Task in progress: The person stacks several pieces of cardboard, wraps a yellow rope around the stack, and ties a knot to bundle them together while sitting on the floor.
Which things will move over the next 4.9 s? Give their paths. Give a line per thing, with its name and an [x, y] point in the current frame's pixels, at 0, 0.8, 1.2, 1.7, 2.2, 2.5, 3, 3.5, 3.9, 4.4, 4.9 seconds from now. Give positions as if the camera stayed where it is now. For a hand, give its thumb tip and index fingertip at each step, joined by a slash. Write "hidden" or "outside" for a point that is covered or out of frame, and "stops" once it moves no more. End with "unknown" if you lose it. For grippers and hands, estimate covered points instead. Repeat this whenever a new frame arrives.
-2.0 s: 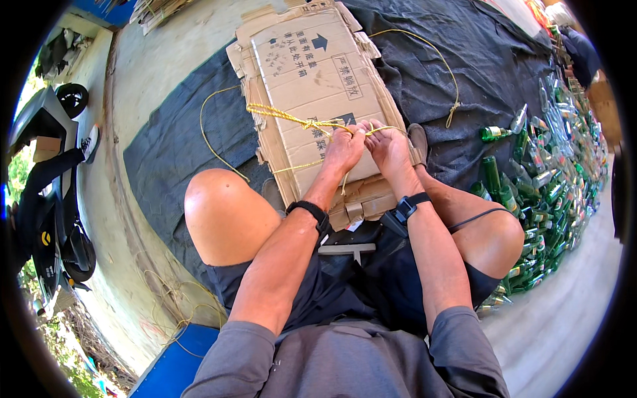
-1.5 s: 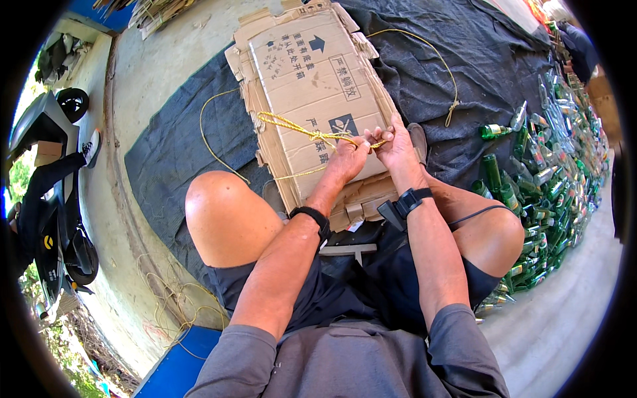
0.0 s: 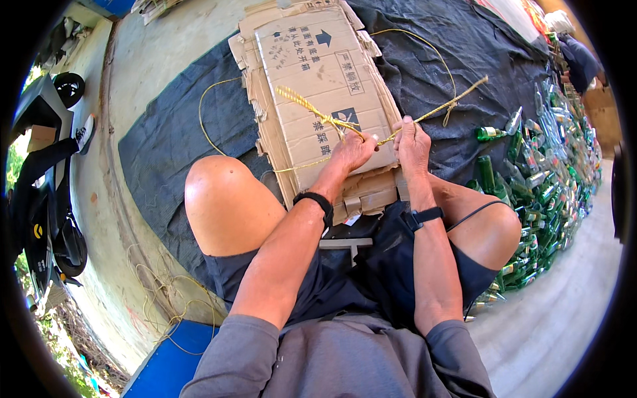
yellow rope with a knotted loop end: [362, 137] [370, 133] [372, 138] [370, 145] [367, 146] [363, 142] [367, 139] [362, 135] [352, 138] [343, 146] [345, 138]
left hand: [373, 139]/[374, 147] [374, 136]/[372, 142] [374, 139]/[373, 145] [373, 147]/[372, 150] [374, 151]/[372, 152] [370, 148]/[370, 149] [364, 128]/[367, 130] [340, 101]/[352, 111] [311, 109]/[320, 121] [281, 128]/[290, 136] [323, 89]/[324, 94]
right hand: [407, 118]/[394, 127] [389, 156]/[392, 163] [370, 150]/[366, 166] [396, 140]/[392, 143] [389, 134]/[388, 137] [391, 132]/[392, 134] [408, 117]/[409, 123] [413, 91]/[407, 103] [422, 90]/[419, 103] [427, 100]/[425, 110] [363, 111]/[372, 111]

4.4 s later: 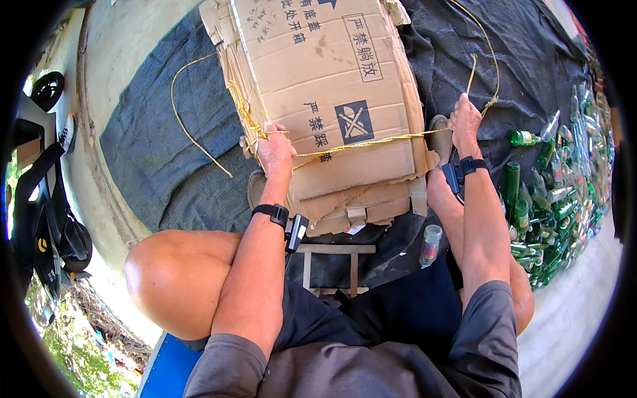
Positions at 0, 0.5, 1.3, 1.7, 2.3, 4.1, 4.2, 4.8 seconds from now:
yellow rope with a knotted loop end: [348, 146] [351, 146] [381, 146] [368, 143] [379, 141] [395, 146] [392, 144] [408, 138]
left hand: [268, 120]/[280, 129] [321, 76]/[324, 81] [388, 110]/[385, 103] [45, 78]/[91, 26] [152, 222]/[154, 213] [393, 150]/[391, 140] [391, 150]/[391, 138] [408, 152]/[413, 141]
right hand: [464, 92]/[460, 106] [378, 111]/[391, 108] [384, 120]/[390, 125] [396, 113]/[401, 116] [400, 111]/[413, 111] [398, 128]/[411, 136] [394, 128]/[406, 136] [395, 131]/[393, 142]

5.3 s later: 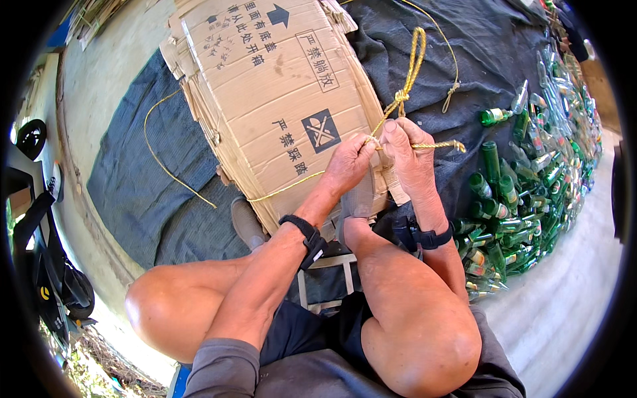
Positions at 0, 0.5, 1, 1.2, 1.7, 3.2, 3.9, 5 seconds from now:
yellow rope with a knotted loop end: [376, 142] [369, 138] [363, 132] [362, 129] [357, 151] [344, 146] [349, 142] [353, 147]
left hand: [374, 145]/[375, 142] [375, 141]/[375, 140] [364, 134]/[367, 135] [358, 128]/[363, 130] [323, 127]/[324, 155] [313, 99]/[315, 127] [362, 100]/[362, 110] [332, 129]/[332, 138]
right hand: [388, 124]/[385, 142] [388, 132]/[383, 123] [367, 141]/[366, 134] [369, 133]/[369, 131] [392, 102]/[388, 113] [393, 113]/[386, 124] [343, 133]/[344, 134] [407, 112]/[397, 120]

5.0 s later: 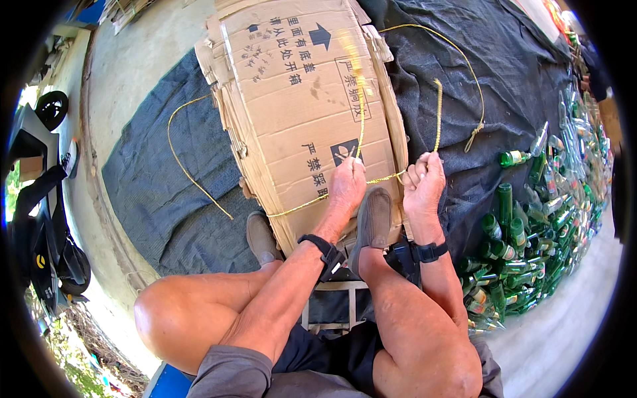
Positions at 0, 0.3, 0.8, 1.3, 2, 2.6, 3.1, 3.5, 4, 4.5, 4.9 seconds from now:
yellow rope with a knotted loop end: [378, 180] [382, 161] [377, 170] [377, 176] [378, 175] [381, 182] [379, 183] [378, 186] stops
left hand: [360, 160]/[359, 168] [376, 175]/[371, 178] [383, 186]/[378, 177] [383, 175]/[377, 188] [379, 177]/[365, 165] [371, 186]/[366, 167] [376, 187]/[372, 186] [378, 191]/[372, 199] [376, 194]/[369, 198] [370, 187]/[370, 190] [377, 194]/[376, 192]
right hand: [435, 152]/[424, 160] [380, 164]/[378, 168] [359, 174]/[361, 171] [394, 181]/[387, 176] [389, 183]/[387, 178] [391, 186]/[390, 181] [390, 181]/[389, 178] [389, 181]/[387, 179] [387, 184]/[385, 180] [384, 179]/[382, 178] [386, 184]/[383, 183]

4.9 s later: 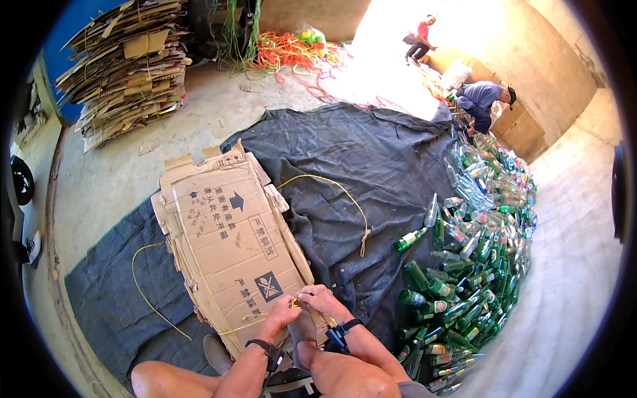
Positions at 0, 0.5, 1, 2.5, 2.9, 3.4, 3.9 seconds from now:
left hand: [296, 305]/[296, 305] [289, 308]/[287, 303] [289, 304]/[292, 298] [271, 321]/[267, 324] [272, 321]/[268, 325] [271, 322]/[268, 326] [278, 330]/[275, 328]
right hand: [300, 296]/[298, 297] [300, 295]/[299, 295] [303, 294]/[302, 294] [321, 281]/[328, 282] [320, 280]/[328, 281] [320, 280]/[326, 281] [325, 280]/[318, 275]

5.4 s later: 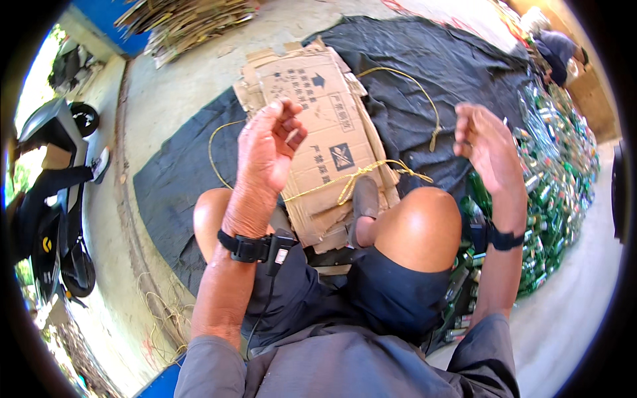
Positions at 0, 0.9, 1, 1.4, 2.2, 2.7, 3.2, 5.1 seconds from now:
left hand: [274, 107]/[284, 105] [200, 161]/[210, 156] [201, 165]/[211, 159] [196, 171]/[205, 166] [158, 199]/[172, 196] [207, 232]/[212, 232] [223, 246]/[227, 246] [226, 260]/[231, 263]
right hand: [479, 112]/[458, 109] [422, 218]/[421, 190] [412, 222]/[414, 196] [411, 222]/[415, 197] [410, 221]/[413, 195] [408, 221]/[417, 192] [412, 213]/[421, 187] [418, 215]/[424, 194]

